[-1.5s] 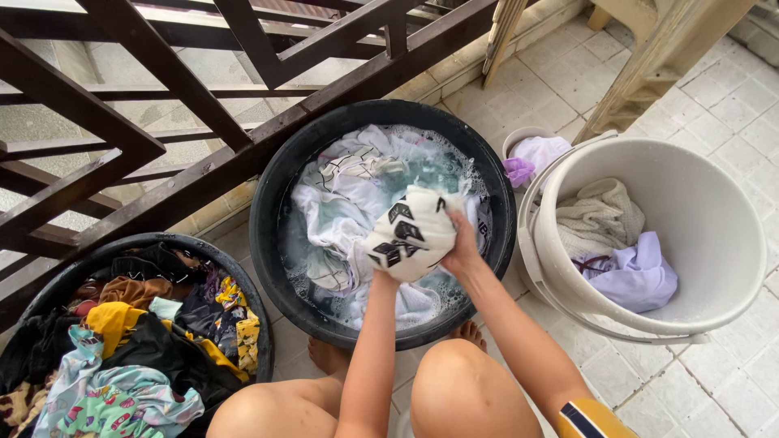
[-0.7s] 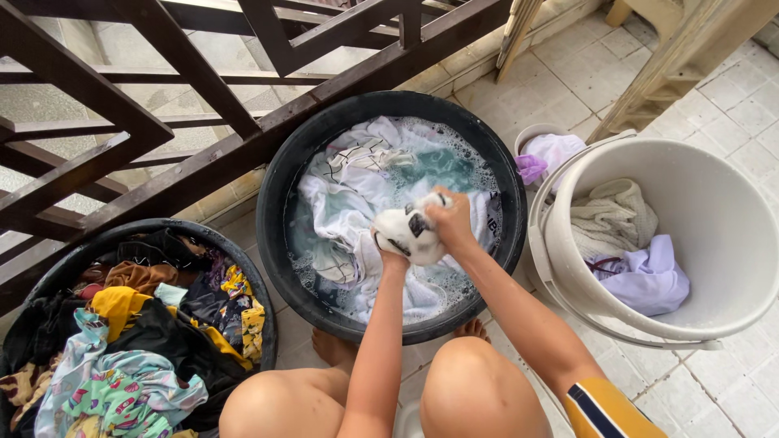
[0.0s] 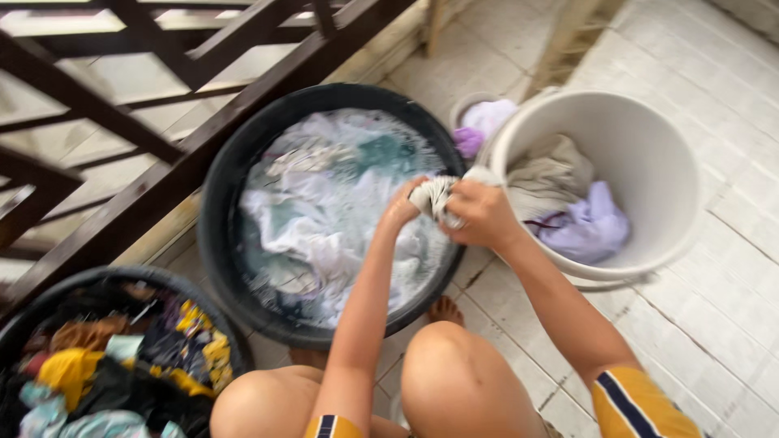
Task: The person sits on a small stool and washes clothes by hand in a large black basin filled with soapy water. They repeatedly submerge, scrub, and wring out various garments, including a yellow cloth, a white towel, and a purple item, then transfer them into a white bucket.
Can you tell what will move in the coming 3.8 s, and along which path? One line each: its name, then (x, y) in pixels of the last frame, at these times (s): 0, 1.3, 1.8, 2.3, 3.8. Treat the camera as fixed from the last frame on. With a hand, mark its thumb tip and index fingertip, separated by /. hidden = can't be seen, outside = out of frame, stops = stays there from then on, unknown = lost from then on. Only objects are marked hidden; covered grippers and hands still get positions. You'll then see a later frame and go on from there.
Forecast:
white cloth with bold black pattern: (446, 198) (531, 201) stops
cream cloth with thin black lines: (310, 159) (310, 159) (325, 211) (341, 194) (386, 228)
left hand: (436, 201)/(432, 184) (308, 290)/(284, 276) (358, 238)/(301, 218) (283, 235)/(283, 233) (374, 226)/(349, 208)
right hand: (445, 223)/(452, 211) (290, 251)/(297, 262) (288, 180)/(296, 189) (392, 126)/(395, 131) (404, 197)/(384, 194)

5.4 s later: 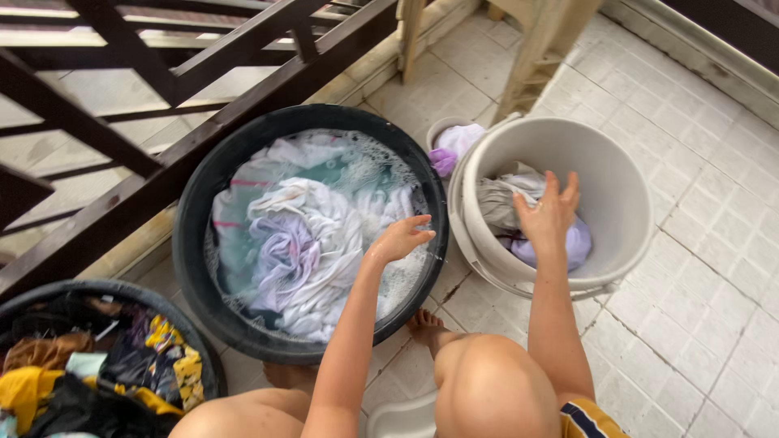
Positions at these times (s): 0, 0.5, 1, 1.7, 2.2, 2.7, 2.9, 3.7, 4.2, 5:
lavender garment: (285, 246) (300, 258) (265, 252) (299, 226) (317, 255) (459, 199) (521, 191) stops
lavender garment: (273, 290) (273, 290) (273, 290) (273, 290) (273, 290) (273, 290) (273, 290) (295, 281) (305, 202) (324, 243)
left hand: (430, 235)/(426, 218) (306, 292)/(291, 292) (314, 293)/(263, 277) (293, 233)/(237, 227) (308, 252)/(315, 240) (451, 217)/(450, 203) (475, 230)/(462, 200) (321, 300)/(271, 281) (322, 248)/(312, 240) (297, 236)/(310, 224)
right hand: (517, 198)/(551, 176) (317, 285)/(307, 276) (228, 225)/(238, 237) (314, 191)/(280, 213) (304, 252)/(306, 247) (430, 181)/(446, 166) (480, 158)/(509, 128) (315, 260)/(320, 260) (327, 150)/(324, 159) (344, 212)/(322, 223)

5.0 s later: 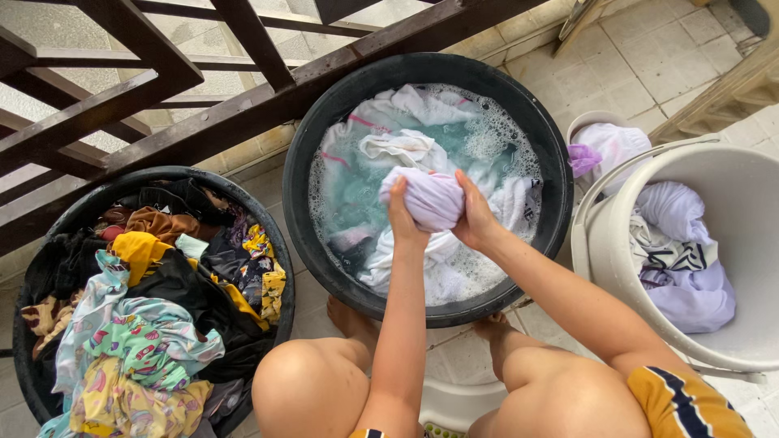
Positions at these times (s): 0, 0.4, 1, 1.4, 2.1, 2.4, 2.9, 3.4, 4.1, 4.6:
lavender garment: (426, 198) (451, 199) (457, 248) (653, 212) (672, 263) stops
plain white garment: (432, 255) (432, 255) (432, 255) (432, 255) (430, 224) (421, 215) (411, 236) (414, 243) (422, 266) (422, 266)
white towel with pink stripes: (377, 119) (377, 119) (377, 119) (377, 119) (377, 119) (377, 119) (377, 119) (377, 119) (414, 154) (414, 178)
left hand: (402, 183)/(416, 174) (443, 187)/(436, 180) (459, 228)/(471, 233) (608, 219)/(605, 191) (389, 163)/(384, 163) (381, 166)/(377, 162) (391, 172)/(387, 168) (412, 172)/(408, 166) (391, 166)/(378, 172) (401, 173)/(404, 174)
right hand: (460, 173)/(430, 177) (470, 162)/(448, 172) (456, 258)/(464, 244) (696, 212)/(727, 215) (419, 180)/(413, 163) (412, 192)/(416, 158) (376, 204)/(368, 204) (442, 224)/(446, 226) (418, 203)/(397, 181) (446, 159)/(463, 144)

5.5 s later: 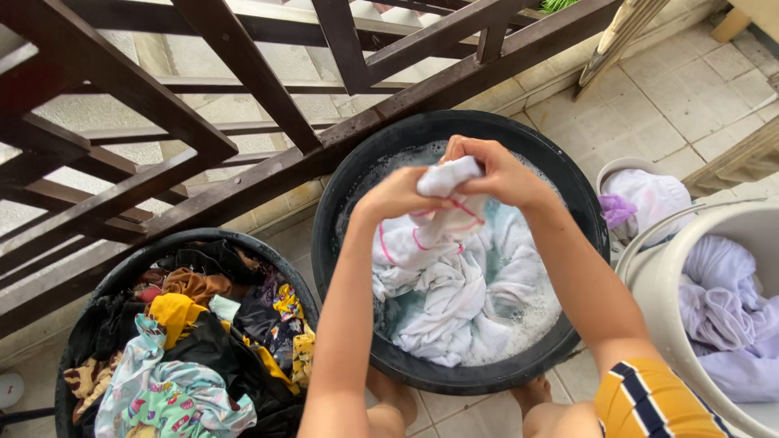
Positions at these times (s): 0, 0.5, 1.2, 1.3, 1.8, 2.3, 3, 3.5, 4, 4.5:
white towel with pink stripes: (432, 217) (432, 246) (444, 274) (455, 270) (440, 277) (491, 258) (487, 290) (495, 286) (484, 280) (444, 274)
left hand: (447, 210)/(446, 184) (411, 243)/(397, 224) (422, 245)/(409, 249) (431, 258)/(420, 257) (452, 263)/(441, 251) (432, 248)/(425, 242) (468, 276)/(457, 257) (452, 248)/(437, 245) (453, 275)/(441, 269) (497, 244)/(504, 223)
right hand: (460, 191)/(459, 174) (461, 214)/(492, 202) (481, 267)/(487, 257) (486, 252)/(488, 240) (459, 264)/(453, 258) (567, 192)/(553, 188) (529, 284)/(524, 270) (549, 242)/(544, 200) (540, 261)/(534, 254) (493, 275)/(509, 232)

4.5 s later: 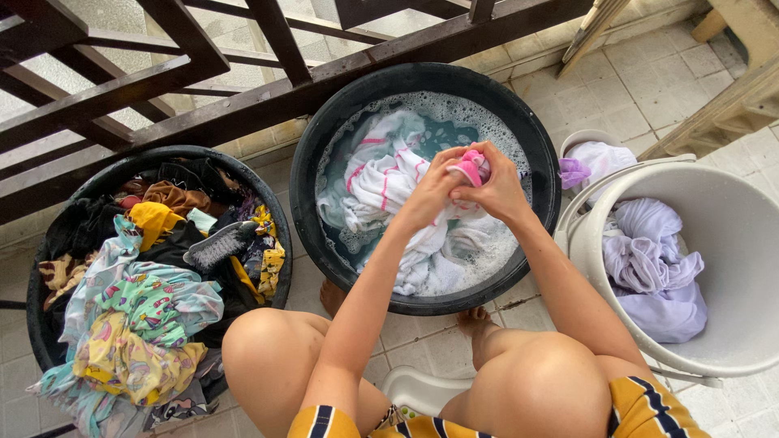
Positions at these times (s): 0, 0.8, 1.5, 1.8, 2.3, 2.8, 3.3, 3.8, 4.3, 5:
white towel with pink stripes: (408, 180) (406, 187) (433, 192) (433, 204) (503, 216) (532, 230) (507, 215) (531, 215) (516, 222) (541, 214)
left hand: (460, 173)/(469, 157) (465, 229)/(459, 223) (493, 224)/(489, 202) (530, 231)/(531, 200) (533, 284)/(546, 194) (567, 260)/(572, 239) (589, 245)/(588, 237) (540, 267)/(553, 219) (548, 248)/(544, 226) (540, 266)/(562, 189)
right hand: (452, 194)/(470, 159) (445, 228)/(451, 217) (460, 258)/(455, 217) (457, 233)/(461, 217) (528, 222)/(543, 211) (590, 240)/(601, 239) (502, 234)/(520, 215) (568, 225)/(582, 220) (551, 236)/(569, 217) (541, 218)/(560, 207)

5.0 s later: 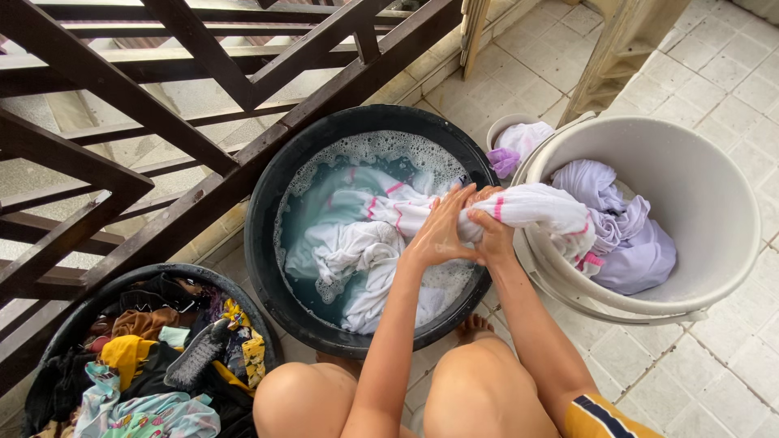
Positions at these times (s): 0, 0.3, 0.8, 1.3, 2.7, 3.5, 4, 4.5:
white towel with pink stripes: (469, 213) (462, 218) (472, 218) (495, 209) (509, 209) (518, 217) (509, 197) (527, 235)
left hand: (485, 261)/(475, 185) (478, 244)/(475, 221) (495, 230)/(484, 211) (482, 254)/(467, 181) (473, 243)/(473, 191) (507, 230)/(509, 195) (474, 233)/(463, 202) (500, 241)/(502, 217)
right hand: (471, 215)/(483, 200) (467, 230)/(479, 216) (438, 248)/(442, 203) (458, 213)/(470, 198) (455, 222)/(468, 211) (466, 205)/(469, 187) (455, 221)/(462, 214) (430, 246)/(440, 212)

